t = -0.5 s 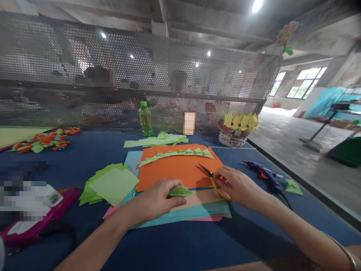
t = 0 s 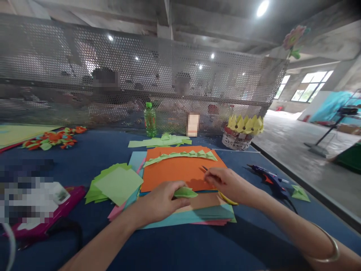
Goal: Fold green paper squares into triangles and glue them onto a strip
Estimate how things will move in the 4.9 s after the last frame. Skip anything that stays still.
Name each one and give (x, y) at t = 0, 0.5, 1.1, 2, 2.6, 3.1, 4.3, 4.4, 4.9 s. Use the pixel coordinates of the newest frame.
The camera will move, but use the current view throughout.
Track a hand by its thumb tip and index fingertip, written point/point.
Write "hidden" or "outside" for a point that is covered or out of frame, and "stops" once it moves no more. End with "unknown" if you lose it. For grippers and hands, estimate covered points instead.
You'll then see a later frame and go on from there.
folded green paper triangle: (184, 193) (185, 191) (185, 190) (147, 177) (132, 171) (136, 173) (141, 177) stops
green paper strip with attached triangles: (181, 154) (181, 154) (181, 154) (193, 156) (196, 156) (198, 157) (191, 158) stops
left hand: (191, 200)/(188, 199) (193, 198)/(189, 198) (191, 196)/(185, 196) (156, 182)/(155, 178) (144, 173)/(137, 179) (145, 172)/(141, 178) (151, 180)/(147, 181) stops
right hand: (209, 176)/(206, 182) (206, 186)/(203, 186) (213, 178)/(208, 179) (154, 164)/(154, 160) (158, 161)/(159, 157) (167, 160)/(164, 161) (164, 163)/(158, 167) stops

